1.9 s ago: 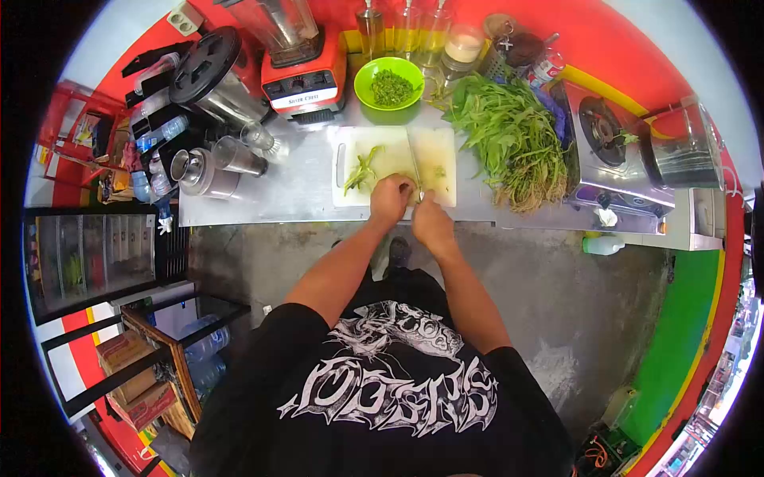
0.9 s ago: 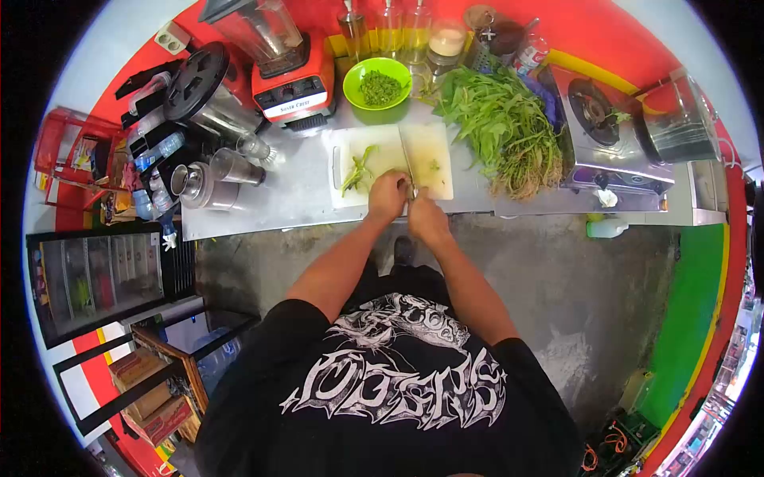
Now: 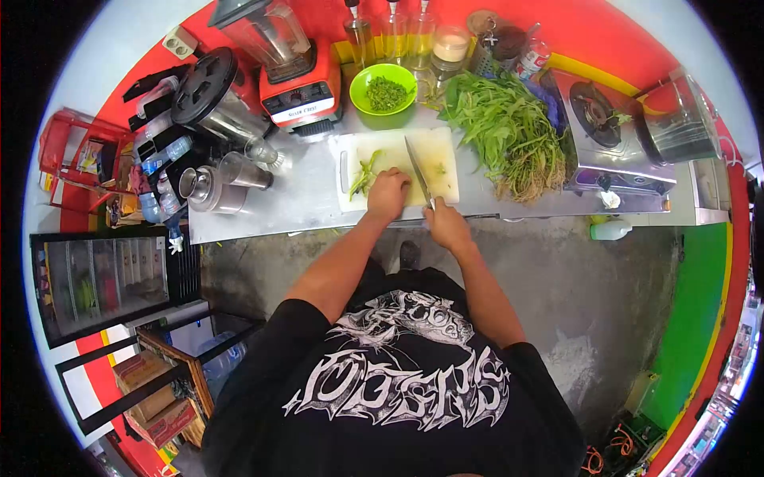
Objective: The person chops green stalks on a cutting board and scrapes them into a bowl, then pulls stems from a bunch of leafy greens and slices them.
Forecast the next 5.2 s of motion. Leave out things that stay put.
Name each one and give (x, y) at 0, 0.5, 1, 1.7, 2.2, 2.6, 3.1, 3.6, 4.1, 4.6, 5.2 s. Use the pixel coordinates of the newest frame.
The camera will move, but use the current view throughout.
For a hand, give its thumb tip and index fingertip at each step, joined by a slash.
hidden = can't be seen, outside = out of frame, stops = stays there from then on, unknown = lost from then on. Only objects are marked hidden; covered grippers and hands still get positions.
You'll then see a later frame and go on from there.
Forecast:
kitchen knife: (419, 174) (416, 173) (414, 170) (410, 166) (408, 166) (408, 167) (406, 170) (405, 169) stops
right hand: (426, 206)/(438, 205) (420, 206)/(431, 204) (419, 201)/(430, 200) (413, 197)/(426, 195) (415, 204)/(426, 201) (415, 202)/(427, 199) (415, 209)/(423, 204) (414, 200)/(425, 200) (409, 205)/(421, 203) stops

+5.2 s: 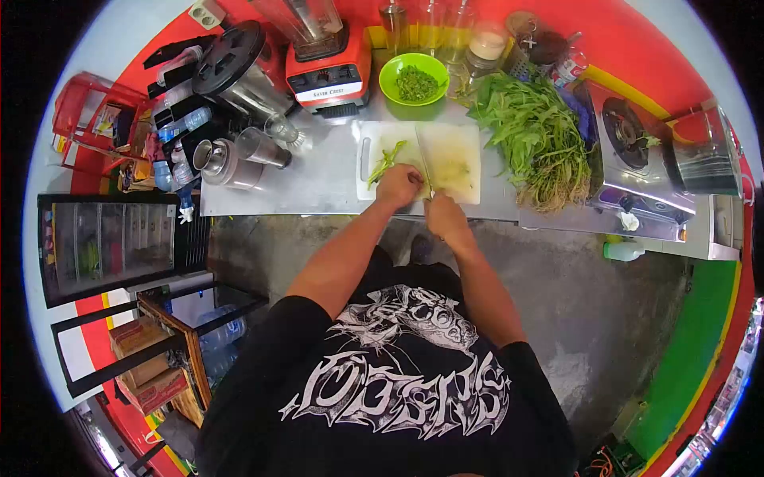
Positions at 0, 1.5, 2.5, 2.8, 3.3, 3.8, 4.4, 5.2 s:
left hand: (416, 181)/(419, 178) (415, 181)/(418, 179) (413, 180)/(416, 178) (412, 179)/(414, 178) (410, 178)/(409, 179) (409, 176)/(409, 176) (412, 179)/(409, 180) (385, 181)/(387, 176)

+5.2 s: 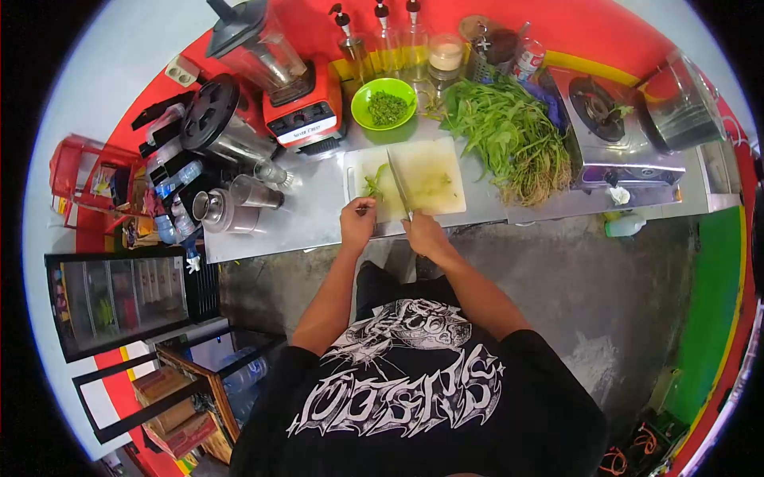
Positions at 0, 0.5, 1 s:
kitchen knife: (399, 185) (443, 174) (434, 171)
left hand: (372, 205)/(374, 200) (357, 211)/(356, 204) (375, 216)/(367, 215)
right hand: (404, 218)/(416, 215) (442, 205)/(454, 207) (439, 203)/(451, 205)

